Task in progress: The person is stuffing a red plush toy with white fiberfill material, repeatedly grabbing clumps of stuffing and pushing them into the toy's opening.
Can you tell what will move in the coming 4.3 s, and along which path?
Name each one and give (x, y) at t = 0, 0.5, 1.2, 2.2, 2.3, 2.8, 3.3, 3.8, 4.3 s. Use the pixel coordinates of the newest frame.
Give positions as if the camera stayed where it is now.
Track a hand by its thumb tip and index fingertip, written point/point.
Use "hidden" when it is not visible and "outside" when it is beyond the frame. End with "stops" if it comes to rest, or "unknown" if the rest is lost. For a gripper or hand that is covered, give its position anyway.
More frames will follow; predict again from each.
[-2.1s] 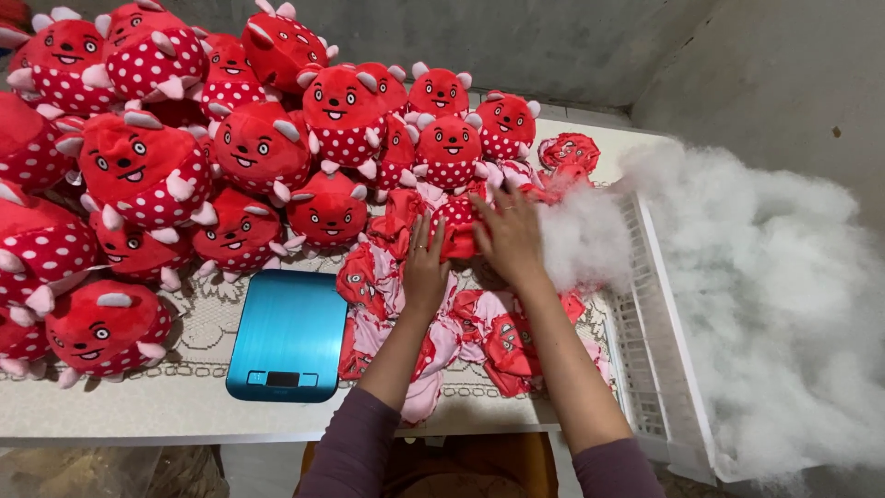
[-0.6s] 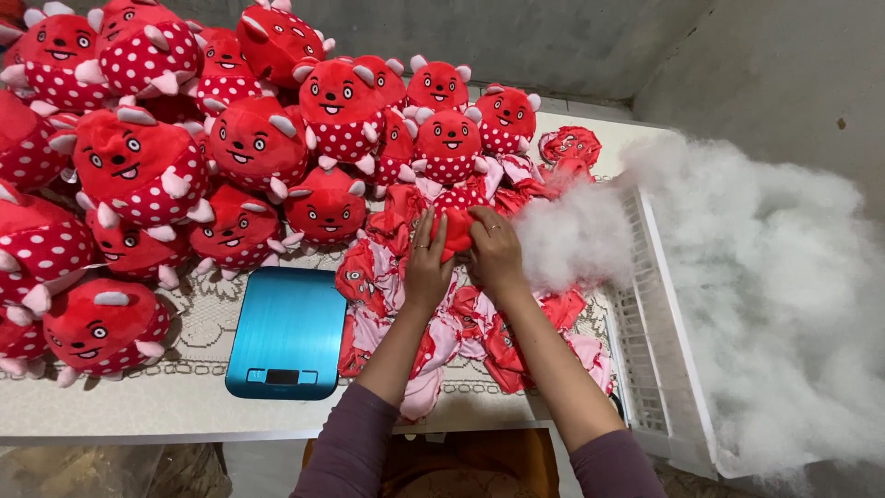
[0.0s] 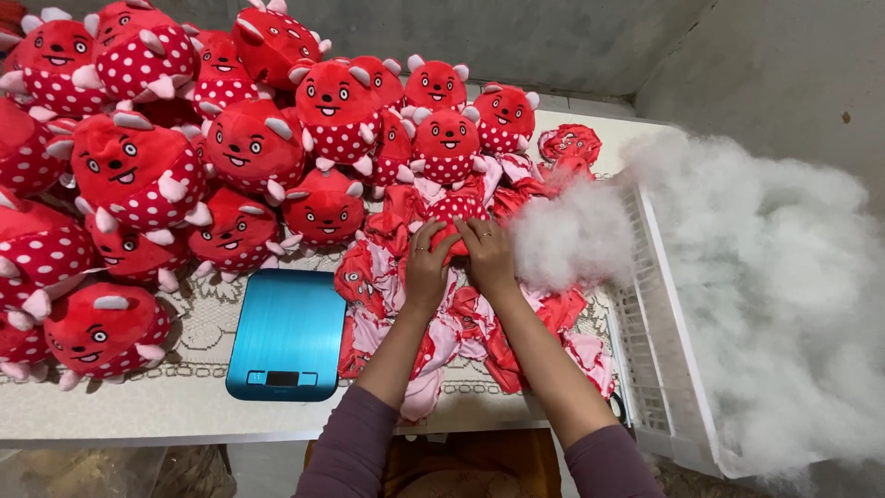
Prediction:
left hand: (452, 243)/(456, 236) (450, 244)/(450, 222) (439, 244)/(448, 228) (448, 248)/(461, 230) (447, 249)/(461, 229) (436, 246)/(448, 226) (445, 248)/(460, 231) (435, 247)/(445, 237) (442, 257)/(443, 211)
right hand: (469, 233)/(455, 219) (459, 238)/(455, 231) (452, 241)/(449, 228) (472, 245)/(465, 237) (466, 239)/(459, 231) (452, 241)/(448, 221) (461, 233)/(454, 219) (450, 248)/(443, 229) (468, 235)/(468, 224)

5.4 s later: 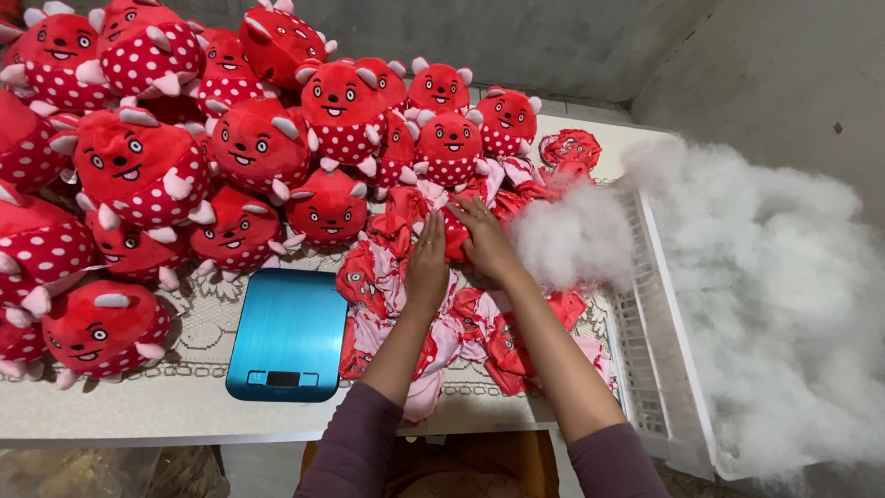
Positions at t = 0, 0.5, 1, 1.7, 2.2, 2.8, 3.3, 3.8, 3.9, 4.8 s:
left hand: (437, 251)/(442, 215) (447, 255)/(452, 227) (435, 255)/(448, 217) (444, 255)/(457, 218) (442, 246)/(441, 215) (456, 256)/(460, 221) (446, 249)/(452, 232) (450, 246)/(462, 225) (445, 248)/(456, 228) (517, 268)/(531, 210)
right hand: (472, 243)/(445, 205) (458, 211)/(454, 208) (466, 238)/(452, 206) (473, 229)/(454, 192) (462, 245)/(461, 213) (468, 249)/(471, 245) (467, 242)/(455, 223) (471, 240)/(458, 229) (467, 244)/(454, 234) (530, 251)/(533, 228)

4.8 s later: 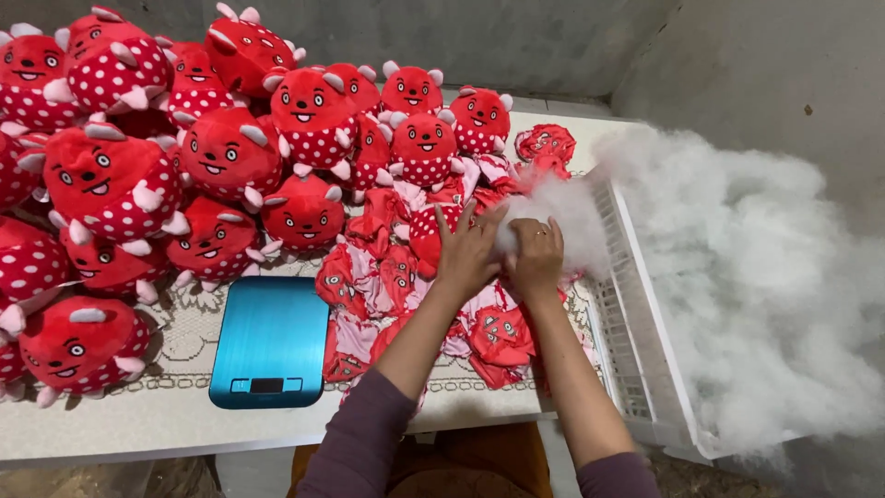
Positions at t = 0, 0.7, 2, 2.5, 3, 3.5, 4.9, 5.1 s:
small tuft of white fiberfill: (507, 235) (508, 244) (507, 231) (506, 237) (512, 236) (498, 241) (448, 218) (428, 223)
left hand: (497, 265)/(505, 207) (491, 239)/(498, 226) (495, 235)/(505, 217) (484, 237)/(485, 235) (498, 238)/(497, 237) (494, 248)/(483, 230) (432, 237)/(426, 210) (422, 233)/(413, 201)
right hand: (509, 248)/(510, 225) (523, 232)/(514, 223) (505, 234)/(505, 223) (524, 234)/(525, 221) (520, 235)/(519, 229) (502, 250)/(504, 193) (471, 228)/(461, 212) (430, 256)/(425, 230)

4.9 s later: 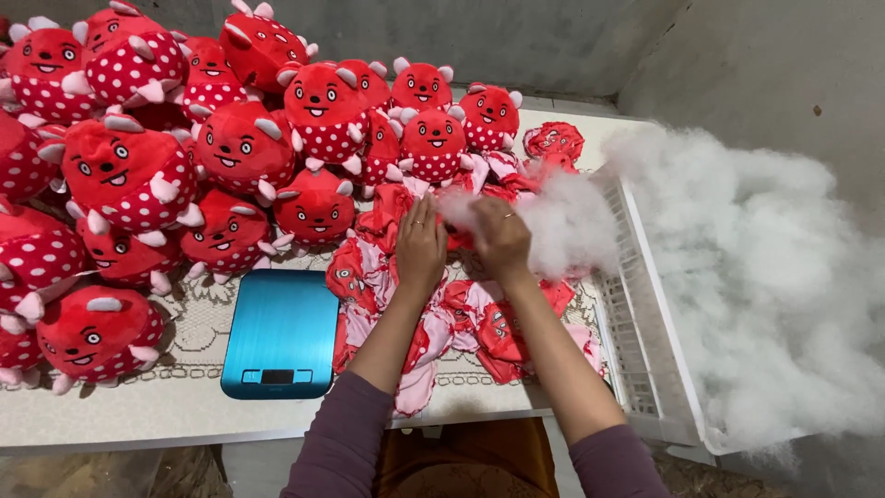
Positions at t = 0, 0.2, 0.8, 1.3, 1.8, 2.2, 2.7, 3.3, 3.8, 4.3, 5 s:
red polka-dot plush toy: (445, 232) (440, 235) (451, 215) (454, 220) (438, 219) stops
small tuft of white fiberfill: (458, 209) (438, 214) (455, 237) (455, 248) (454, 244) (453, 242) hidden hidden hidden hidden hidden
left hand: (442, 228)/(436, 201) (432, 224)/(423, 192) (447, 237)/(439, 204) (442, 232)/(438, 208) (446, 236)/(444, 211) (445, 234)/(431, 205) (446, 236)/(440, 211) (446, 250)/(448, 205) (447, 244)/(443, 208) (445, 245)/(440, 207) (449, 244)/(451, 212)
right hand: (480, 219)/(471, 204) (440, 246)/(436, 220) (467, 239)/(460, 231) (451, 254)/(451, 247) (453, 204)/(445, 188) (456, 248)/(448, 210) (452, 224)/(446, 208) (450, 207)/(455, 206) (455, 212)/(453, 208) (454, 229)/(454, 198) (457, 201)/(453, 196)

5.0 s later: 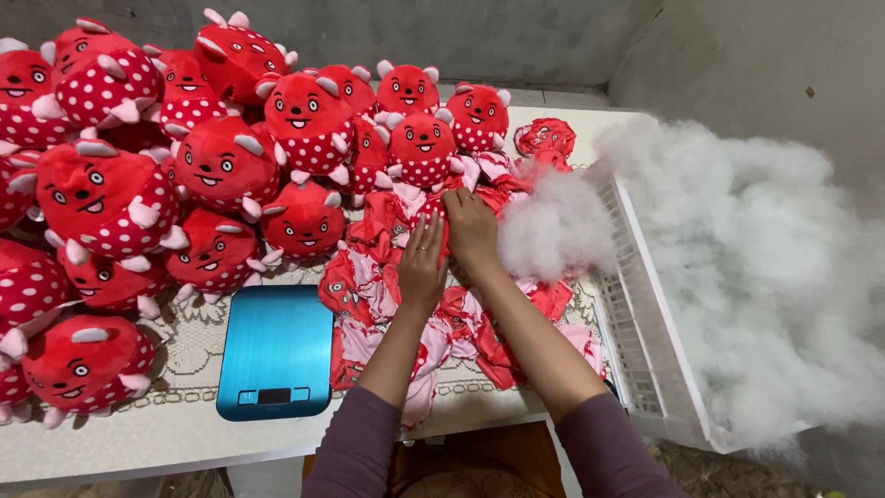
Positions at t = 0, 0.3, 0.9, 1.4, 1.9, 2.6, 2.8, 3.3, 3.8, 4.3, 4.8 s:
left hand: (443, 252)/(443, 219) (443, 261)/(440, 216) (442, 259)/(441, 224) (437, 251)/(431, 213) (440, 251)/(439, 222) (443, 252)/(439, 218) (445, 253)/(442, 225) (435, 251)/(433, 216) (435, 248)/(436, 230) (429, 251)/(421, 216) (426, 242)/(421, 214)
right hand: (450, 207)/(445, 203) (447, 216)/(439, 201) (453, 201)/(447, 203) (452, 211)/(444, 197) (444, 220)/(423, 197) (447, 246)/(431, 201) (456, 232)/(427, 201) (461, 246)/(436, 198) (441, 221)/(434, 211) (437, 260)/(452, 218) (452, 231)/(450, 203)

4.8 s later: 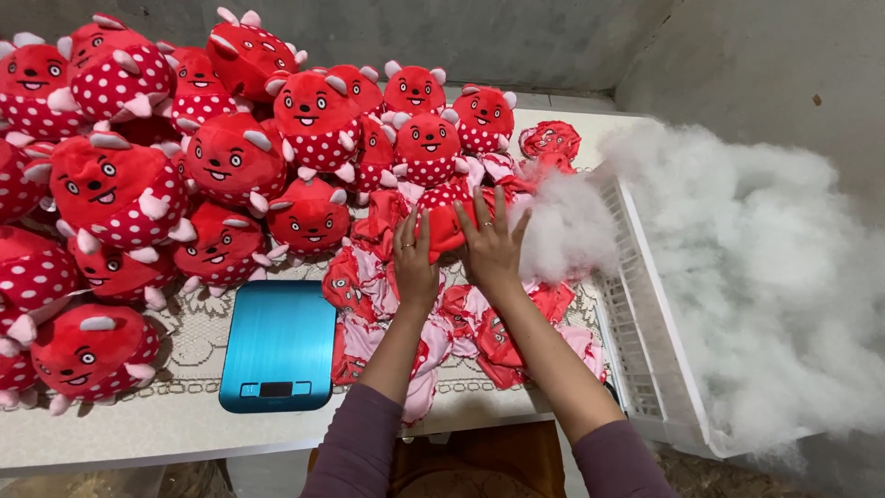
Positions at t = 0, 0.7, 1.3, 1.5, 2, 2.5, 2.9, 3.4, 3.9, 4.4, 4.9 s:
left hand: (431, 240)/(426, 211) (444, 257)/(449, 229) (443, 258)/(454, 227) (438, 260)/(450, 225) (441, 246)/(447, 220) (445, 245)/(454, 234) (443, 248)/(446, 227) (426, 248)/(429, 214) (430, 248)/(444, 226) (437, 250)/(430, 213) (427, 247)/(440, 224)
right hand: (456, 229)/(455, 202) (459, 239)/(461, 238) (460, 240)/(461, 241) (456, 238)/(454, 234) (457, 240)/(454, 233) (462, 242)/(449, 216) (463, 241)/(449, 221) (451, 243)/(454, 242) (441, 218)/(440, 194) (462, 240)/(430, 208) (462, 235)/(425, 208)

